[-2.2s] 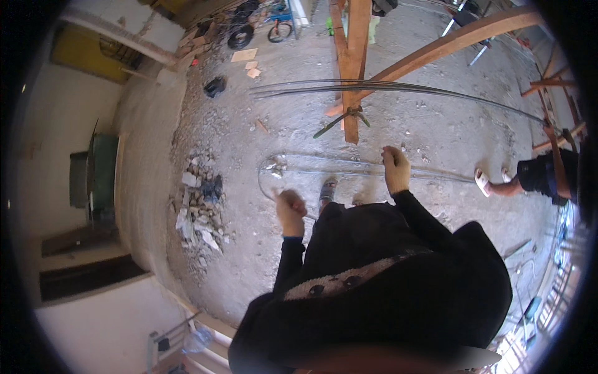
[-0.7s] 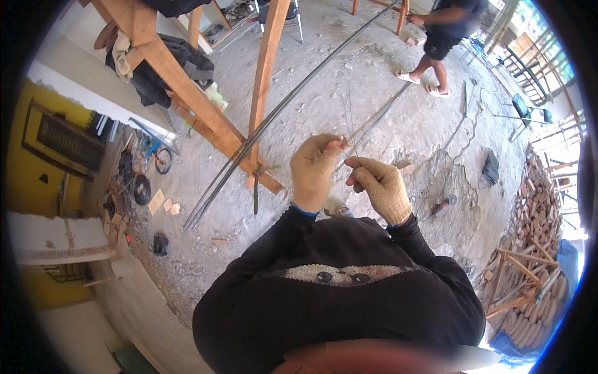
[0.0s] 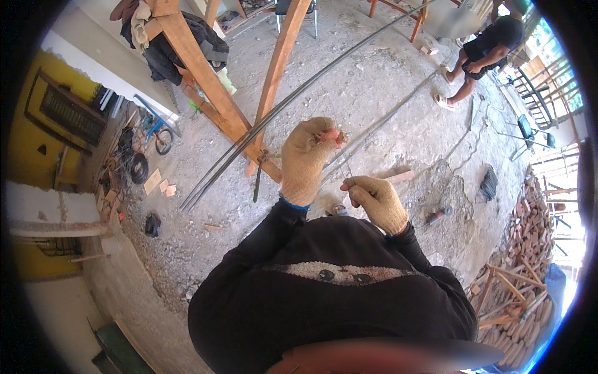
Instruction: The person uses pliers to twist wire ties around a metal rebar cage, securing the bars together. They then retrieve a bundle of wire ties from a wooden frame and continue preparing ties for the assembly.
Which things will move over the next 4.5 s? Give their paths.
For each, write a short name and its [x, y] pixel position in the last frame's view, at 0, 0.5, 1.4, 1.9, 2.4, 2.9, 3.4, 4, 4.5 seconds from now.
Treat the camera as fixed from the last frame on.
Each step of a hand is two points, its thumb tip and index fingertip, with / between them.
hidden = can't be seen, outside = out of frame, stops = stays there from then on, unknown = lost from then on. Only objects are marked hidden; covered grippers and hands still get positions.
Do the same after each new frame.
thin metal tie wire: [346, 161] [344, 172] [335, 187] [340, 192] [363, 188] [342, 184] [311, 197] [286, 162] [313, 120]
left hand: [332, 140]/[332, 126] [316, 146]/[346, 130] [303, 143]/[315, 170] [330, 115]/[326, 148] [323, 106]/[322, 138] [305, 92]/[303, 128] [294, 118]/[291, 142] [220, 116]/[226, 129] [210, 73]/[218, 86]
right hand: [356, 192]/[347, 190] [353, 196]/[344, 195] [351, 194]/[348, 179] [344, 224]/[341, 217] [389, 215]/[374, 207] [369, 208]/[353, 208] [326, 231]/[316, 227] [354, 203]/[353, 198] [396, 157]/[395, 154]

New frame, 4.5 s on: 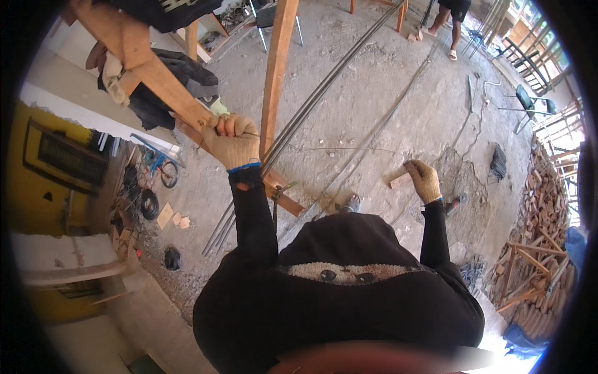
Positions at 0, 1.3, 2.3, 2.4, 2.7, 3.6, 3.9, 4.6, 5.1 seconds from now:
thin metal tie wire: [322, 149] [364, 138] [357, 154] [359, 154] [371, 149] [365, 148] [368, 144] [366, 158] [374, 142]
left hand: [204, 118]/[216, 131] [349, 79]/[354, 96] [341, 101]/[348, 127] [340, 101]/[346, 129] [354, 93]/[354, 123] [348, 98]/[347, 126] [345, 90]/[344, 119] [340, 99]/[342, 130] [363, 123]/[366, 140]
right hand: [410, 167]/[408, 164] [368, 160]/[367, 157] [364, 171]/[362, 168] [364, 176]/[360, 172] [370, 164]/[368, 159] [358, 171]/[355, 164] [386, 156]/[379, 152] [377, 170]/[370, 166] [388, 149]/[382, 147]

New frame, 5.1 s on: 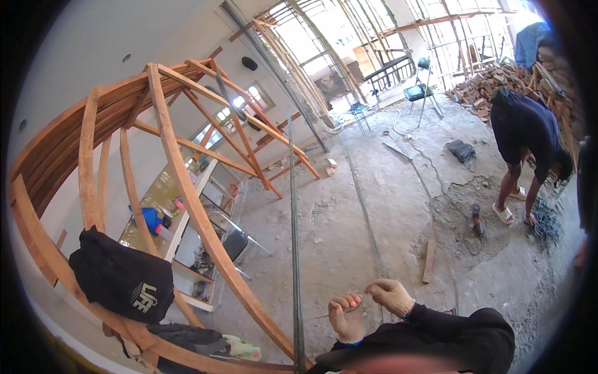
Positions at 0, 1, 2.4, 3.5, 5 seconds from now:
thin metal tie wire: [353, 301] [355, 309] [343, 315] [331, 304] [324, 277]
left hand: [329, 303]/[344, 309] [309, 294]/[330, 310] [288, 302]/[311, 312] [255, 301]/[285, 310] [273, 286]/[299, 289]
right hand: [371, 292]/[367, 293] [365, 313]/[364, 314] [362, 324]/[357, 322] [373, 296]/[374, 290] [355, 290]/[349, 286]

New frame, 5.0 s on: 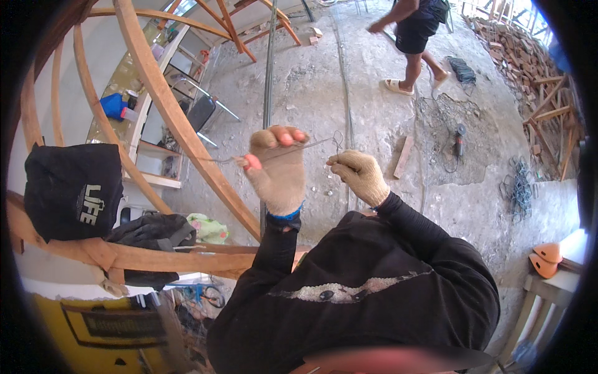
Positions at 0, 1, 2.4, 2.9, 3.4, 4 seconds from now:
thin metal tie wire: [304, 147] [317, 176] [314, 176] [326, 184] [322, 169] [319, 136]
left hand: [238, 157]/[272, 161] [242, 158]/[267, 181] [240, 160]/[269, 182] [255, 159]/[281, 185] [244, 158]/[281, 170] [298, 141]/[304, 173]
right hand: [336, 169]/[330, 163] [343, 178]/[346, 174] [342, 188]/[342, 189] [338, 182]/[335, 181] [342, 171]/[339, 171] [342, 174]/[334, 182]

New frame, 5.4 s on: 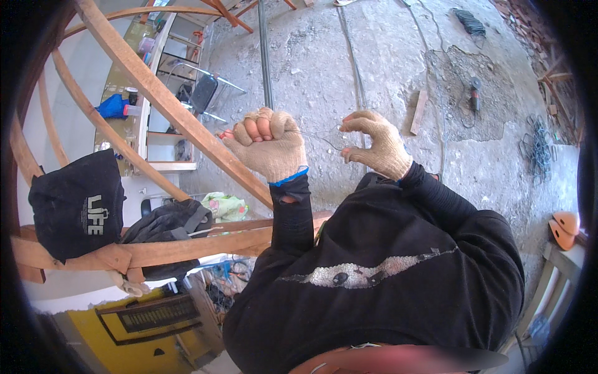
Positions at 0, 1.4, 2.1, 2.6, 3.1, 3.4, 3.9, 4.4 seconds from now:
thin metal tie wire: [310, 136] [285, 142] [288, 142] [285, 142] [314, 133] [319, 136] [311, 139] [294, 135]
left hand: [217, 132]/[251, 148] [163, 161]/[199, 168] [167, 163]/[196, 169] [179, 169]/[212, 169] [206, 133]/[247, 147] [222, 120]/[256, 143] [214, 121]/[245, 142] [186, 139]/[218, 146]
right hand: [349, 146]/[347, 130] [386, 139]/[381, 137] [409, 117]/[405, 118] [366, 151]/[366, 141] [350, 138]/[343, 127] [352, 133]/[343, 126] [353, 140]/[346, 139] [364, 156]/[360, 143]

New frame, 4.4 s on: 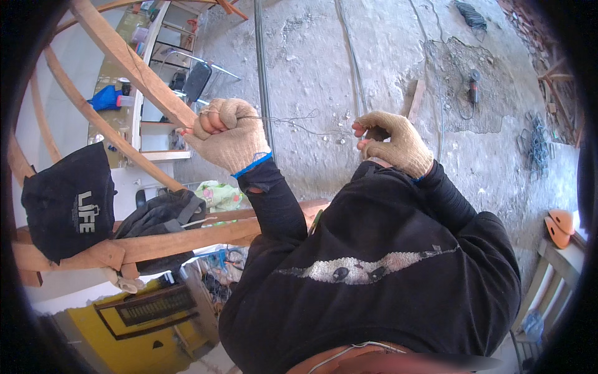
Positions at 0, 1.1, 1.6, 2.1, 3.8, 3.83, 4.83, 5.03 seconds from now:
thin metal tie wire: [290, 122] [315, 104] [327, 98] [327, 95] [328, 104] [326, 104] [340, 109] [327, 112]
left hand: [176, 129]/[210, 135] [268, 89]/[282, 60] [306, 89]/[307, 79] [306, 94]/[303, 78] [312, 107]/[312, 98] [312, 107]/[313, 99] [320, 103]/[325, 96] [324, 108]/[330, 98]
right hand: [363, 145]/[359, 132] [364, 123]/[359, 122] [377, 113]/[371, 109] [391, 107]/[387, 103] [392, 120]/[393, 113] [391, 121]/[392, 114] [379, 108]/[376, 118] [381, 107]/[378, 118]

